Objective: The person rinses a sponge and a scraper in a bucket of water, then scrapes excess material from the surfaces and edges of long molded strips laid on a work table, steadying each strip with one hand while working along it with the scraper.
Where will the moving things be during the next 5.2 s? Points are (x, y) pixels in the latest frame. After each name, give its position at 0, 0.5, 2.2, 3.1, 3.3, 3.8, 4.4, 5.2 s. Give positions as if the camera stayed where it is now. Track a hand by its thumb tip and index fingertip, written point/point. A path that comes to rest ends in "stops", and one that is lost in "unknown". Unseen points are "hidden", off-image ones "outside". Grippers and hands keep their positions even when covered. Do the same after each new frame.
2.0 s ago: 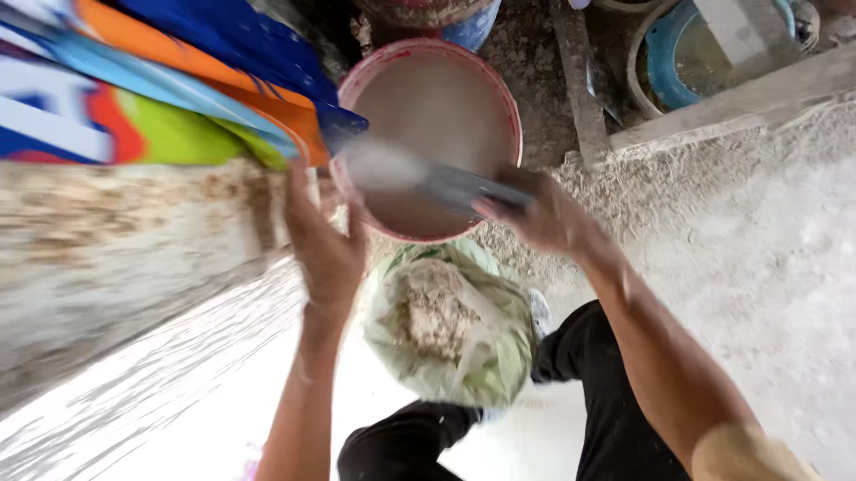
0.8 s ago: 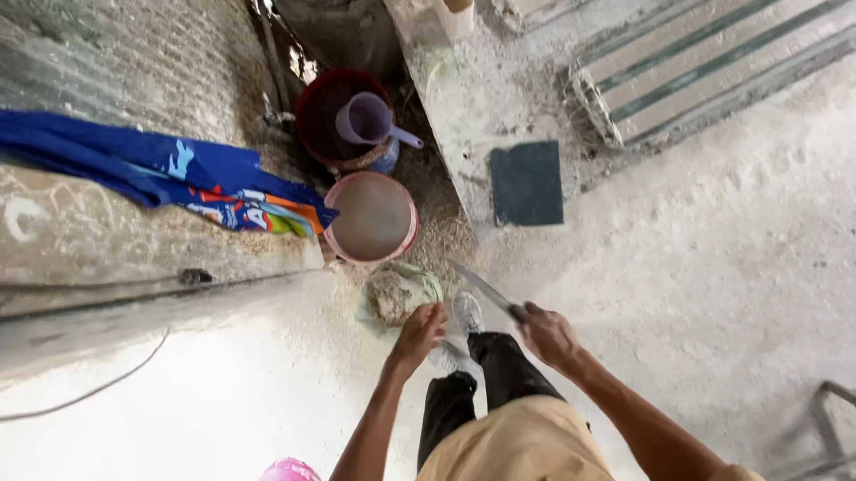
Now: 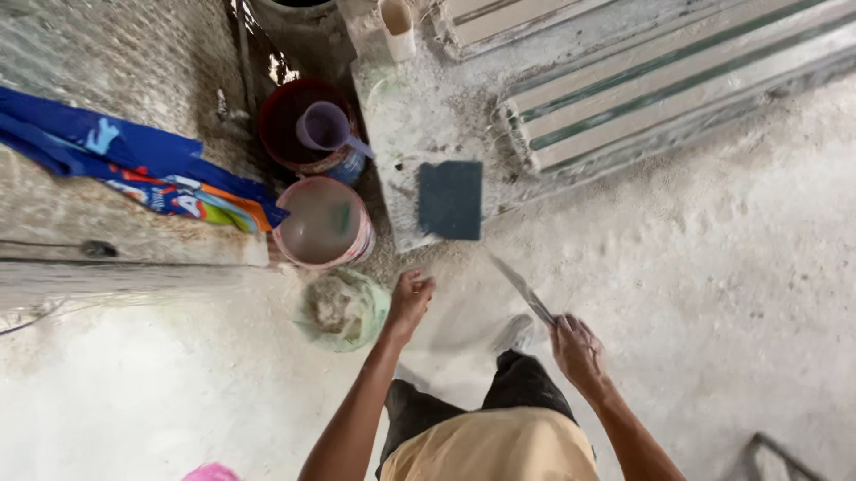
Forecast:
dark rectangular scraper plate: (522, 290) (765, 206) hidden hidden hidden hidden hidden hidden
dark blue-gray chipped scraper plate: (451, 200) (445, 197) (448, 136) outside outside outside hidden hidden
blue printed cloth: (134, 163) (134, 163) (134, 163) (134, 163) (134, 163) (134, 163) (161, 169) (283, 178)
left hand: (437, 278)/(426, 274) (457, 217)/(460, 228) (472, 168)/(461, 178) (501, 278)/(480, 299) (503, 279)/(489, 299) (357, 186)/(340, 197) (181, 120)/(197, 141) (232, 141)/(236, 130)
right hand: (552, 325)/(557, 326) (758, 234)/(756, 240) (560, 51)/(549, 44) outside outside outside (225, 146)/(215, 125) (156, 139)/(176, 137)

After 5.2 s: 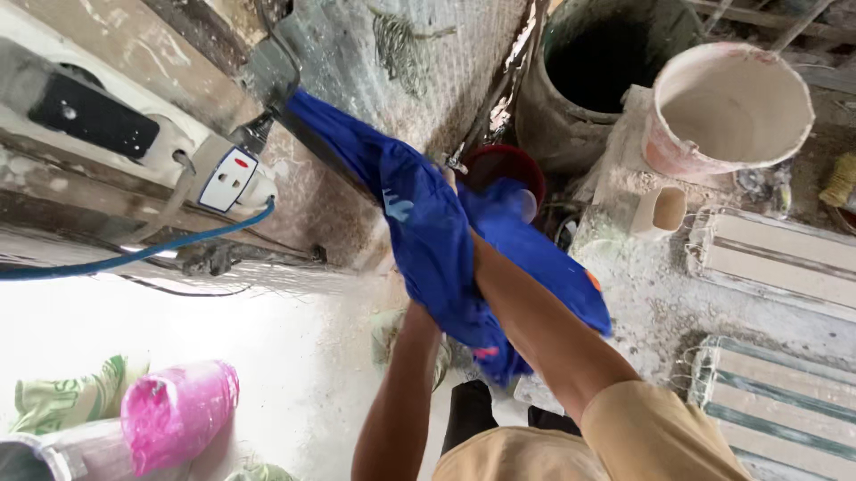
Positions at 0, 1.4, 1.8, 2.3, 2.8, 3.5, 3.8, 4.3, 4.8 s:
blue printed cloth: (448, 247) (422, 225) (426, 232) (422, 199) (449, 200) (394, 252) (394, 298) (408, 235) (454, 179)
left hand: (447, 233)/(456, 220) (427, 199)/(430, 180) (442, 206)/(444, 185) (427, 205)/(428, 190) (476, 296)/(473, 284) (513, 325)/(478, 302) (374, 261)/(380, 258) (418, 218)/(405, 197) (432, 241)/(432, 230)
right hand: (389, 199)/(403, 198) (429, 242)/(435, 199) (426, 258)/(437, 209) (462, 202)/(437, 211) (418, 128)/(415, 140) (430, 272)/(426, 283) (397, 360)/(398, 372) (384, 241)/(384, 244) (459, 170)/(443, 176)

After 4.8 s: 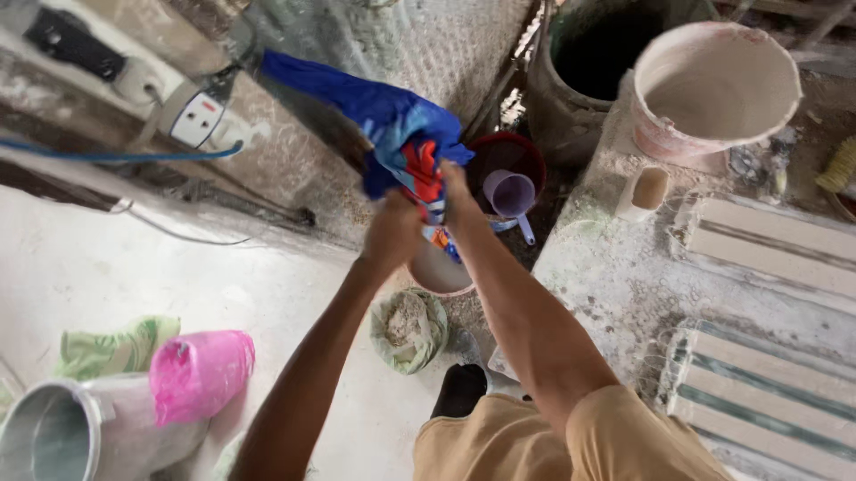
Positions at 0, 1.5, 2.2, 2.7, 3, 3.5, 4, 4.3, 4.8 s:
blue printed cloth: (401, 134) (379, 239) (355, 191) stops
long plaster mold with brown stripe: (776, 249) (776, 249) (776, 249) (776, 249) (776, 249) (776, 249) outside outside outside
left hand: (412, 210)/(413, 200) (432, 288)/(426, 262) (489, 348)/(479, 320) (538, 363)/(532, 350) (572, 352)/(565, 340) (781, 338)/(771, 340) (771, 301)/(769, 298) (756, 307)/(755, 303) (798, 332)/(809, 323)
right hand: (428, 137)/(414, 142) (405, 283)/(403, 278) (621, 399)/(617, 394) (719, 470)/(713, 465) outside outside outside outside outside

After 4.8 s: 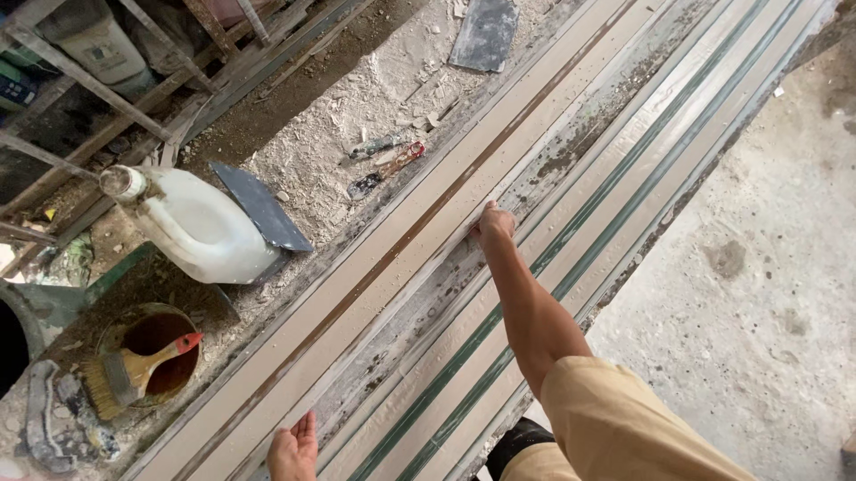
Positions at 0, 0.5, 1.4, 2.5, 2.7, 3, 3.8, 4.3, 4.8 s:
long plaster mold with brown stripe: (435, 211) (436, 223) (455, 197) (472, 179) (470, 191) (435, 196) stops
red-handled putty knife: (388, 168) (388, 168) (388, 168) (388, 168) (388, 168) (381, 166) (450, 269) (390, 370) (294, 443)
left hand: (282, 414)/(283, 395) (267, 437)/(280, 416) (301, 390)/(300, 396) (304, 399)/(298, 401) (304, 404)/(304, 403) (307, 417)/(307, 418) outside outside outside
right hand: (488, 195)/(482, 213) (484, 211)/(478, 226) (476, 193)/(469, 188) (485, 192)/(489, 192) (411, 168)/(405, 166) (400, 156)/(401, 156) (471, 278)/(467, 270) (423, 359)/(416, 347) (316, 431)/(306, 426)

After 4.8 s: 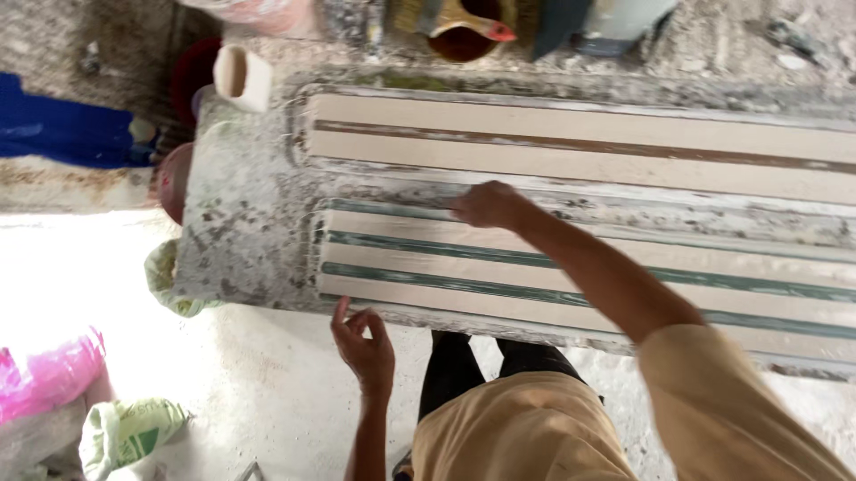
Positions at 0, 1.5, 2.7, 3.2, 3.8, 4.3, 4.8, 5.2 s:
red-handled putty knife: (455, 208) (754, 252) outside outside outside outside outside outside
left hand: (371, 313)/(346, 299) (684, 326)/(656, 298) outside outside outside outside stops
right hand: (457, 218)/(449, 207) (748, 264)/(741, 257) outside outside outside outside outside outside

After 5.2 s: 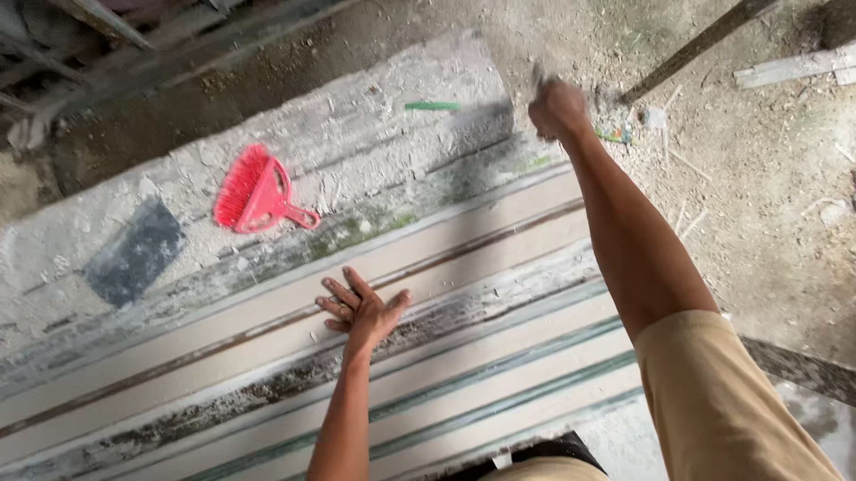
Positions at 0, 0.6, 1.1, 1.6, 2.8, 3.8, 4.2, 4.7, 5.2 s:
red-handled putty knife: (540, 83) (720, 255) (662, 448) (633, 475) (416, 464) (571, 429) (587, 398) (601, 371) (629, 441)
left hand: (411, 292)/(344, 269) (410, 299)/(341, 275) (404, 302)/(342, 272) (390, 325)/(343, 278) (405, 436)/(391, 411) (458, 461)/(443, 434) (448, 465)/(433, 440) (446, 465)/(432, 438) (460, 463)/(449, 435)
right hand: (538, 103)/(536, 113) (701, 261)/(702, 259) (660, 449)/(670, 429) (633, 468)/(636, 448) (442, 474)/(413, 462) (581, 453)/(571, 429) (596, 421)/(588, 394) (609, 378)/(606, 354) (618, 452)/(629, 434)

